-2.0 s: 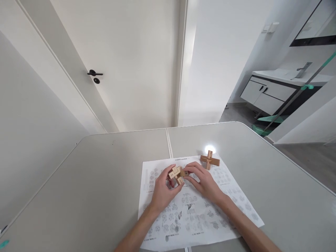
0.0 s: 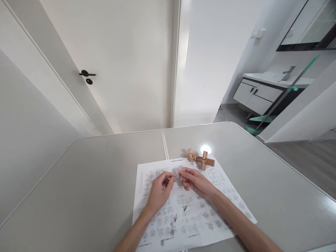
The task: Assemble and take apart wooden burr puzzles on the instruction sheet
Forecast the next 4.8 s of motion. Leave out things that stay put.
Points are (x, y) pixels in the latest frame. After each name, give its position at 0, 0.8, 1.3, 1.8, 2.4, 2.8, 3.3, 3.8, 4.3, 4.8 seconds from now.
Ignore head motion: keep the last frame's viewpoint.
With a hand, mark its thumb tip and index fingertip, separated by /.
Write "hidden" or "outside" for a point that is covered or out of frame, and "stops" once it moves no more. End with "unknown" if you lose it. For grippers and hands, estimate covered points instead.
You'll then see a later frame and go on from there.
left hand: (174, 177)/(176, 179) (175, 179)/(177, 180) (163, 171)/(164, 173) (143, 165)/(145, 165) (139, 168)/(137, 166) (139, 166)/(137, 168) (138, 163)/(138, 167) (136, 163)/(135, 162) (138, 165)/(135, 166) (155, 179)/(148, 190)
right hand: (180, 172)/(181, 177) (181, 172)/(181, 176) (180, 171)/(181, 177) (180, 171)/(181, 176) (180, 170)/(181, 176) (179, 171)/(178, 176) (179, 171)/(178, 176) (179, 171)/(178, 176) (184, 165)/(192, 179) (199, 156)/(195, 169)

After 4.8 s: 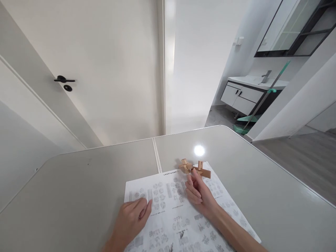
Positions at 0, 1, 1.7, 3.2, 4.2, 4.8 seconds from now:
brown wooden cross puzzle of flat slats: (201, 172) (206, 170) (179, 204) (169, 205) (168, 208) (154, 198)
left hand: (148, 203)/(139, 220) (157, 206)/(146, 218) (157, 204)/(168, 193) (167, 227)/(169, 191) (165, 206)/(172, 195) (149, 194)/(164, 203)
right hand: (195, 171)/(193, 186) (197, 168)/(196, 174) (180, 233)/(195, 249) (175, 209)/(185, 229) (172, 210)/(173, 223) (173, 201)/(183, 209)

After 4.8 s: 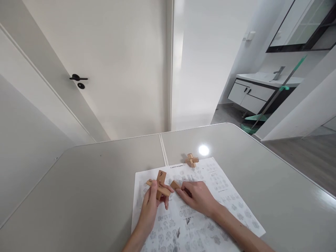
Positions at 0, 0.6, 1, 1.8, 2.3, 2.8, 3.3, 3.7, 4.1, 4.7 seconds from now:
brown wooden cross puzzle of flat slats: (161, 187) (174, 201) (172, 198) (170, 195) (169, 194) (177, 181) (178, 189) (179, 191) (177, 191) (169, 194)
left hand: (157, 181)/(171, 190) (171, 188)/(172, 198) (171, 187)/(169, 196) (161, 186)/(168, 191) (159, 186)/(164, 192) (153, 178)/(157, 183) (166, 189)/(164, 181) (169, 191)/(168, 189) (177, 202)/(172, 180) (174, 200)/(169, 178)
right hand: (178, 190)/(188, 198) (181, 189)/(179, 198) (179, 190)/(180, 198) (182, 184)/(182, 194) (183, 184)/(183, 194) (189, 173)/(188, 184) (188, 173)/(186, 179) (193, 177)/(196, 183) (188, 191)/(184, 186) (180, 195)/(173, 189)

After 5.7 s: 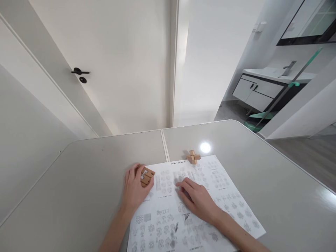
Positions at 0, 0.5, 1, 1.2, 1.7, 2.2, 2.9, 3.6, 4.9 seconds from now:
small light wooden burr puzzle: (194, 157) (194, 157) (194, 157) (194, 157) (193, 158) (193, 160) (173, 188) (176, 192) (177, 192)
brown wooden cross puzzle of flat slats: (146, 176) (139, 178) stops
left hand: (150, 177)/(146, 167) (161, 183)/(162, 176) (176, 202)/(177, 206) (176, 202)/(177, 206) (176, 202)/(177, 207) (177, 202)/(177, 206) (168, 184)/(172, 177) (182, 202)/(175, 181) (181, 204)/(177, 180)
right hand: (181, 191)/(176, 189) (182, 188)/(178, 190) (200, 165)/(199, 167) (202, 163)/(204, 159) (198, 166)/(198, 158) (196, 165)/(197, 161) (182, 189)/(176, 185) (179, 198)/(182, 202) (184, 190)/(180, 189)

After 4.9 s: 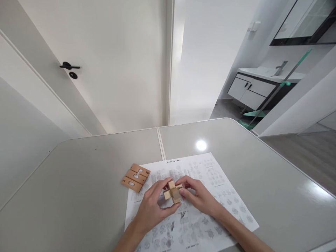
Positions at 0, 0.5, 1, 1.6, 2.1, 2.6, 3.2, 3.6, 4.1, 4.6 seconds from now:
small light wooden burr puzzle: (173, 192) (172, 195) (178, 201) (176, 189) (176, 192) (180, 178) (178, 183) (175, 186) (177, 184) (168, 184)
left hand: (177, 203)/(173, 180) (177, 208)/(173, 183) (180, 211)/(181, 187) (183, 210)/(170, 175) (183, 205)/(174, 181) (167, 189)/(158, 172) (173, 196)/(171, 185) (171, 192)/(171, 193) (172, 195)/(170, 202) (167, 191)/(167, 197)
right hand: (181, 189)/(176, 188) (181, 194)/(178, 194) (181, 186)/(185, 197) (183, 181)/(184, 192) (182, 183)/(183, 193) (189, 173)/(190, 183) (187, 177)/(187, 187) (182, 186)/(174, 188) (181, 183)/(181, 183) (179, 184)/(174, 185)

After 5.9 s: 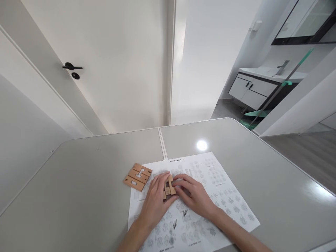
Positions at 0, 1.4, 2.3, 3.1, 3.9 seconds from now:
small light wooden burr puzzle: (169, 188) (127, 194) (127, 199) (128, 199) (125, 194)
left hand: (175, 195)/(172, 175) (139, 190)/(122, 180) (117, 179)/(118, 176) (130, 181)/(121, 175) (136, 196)/(126, 175)

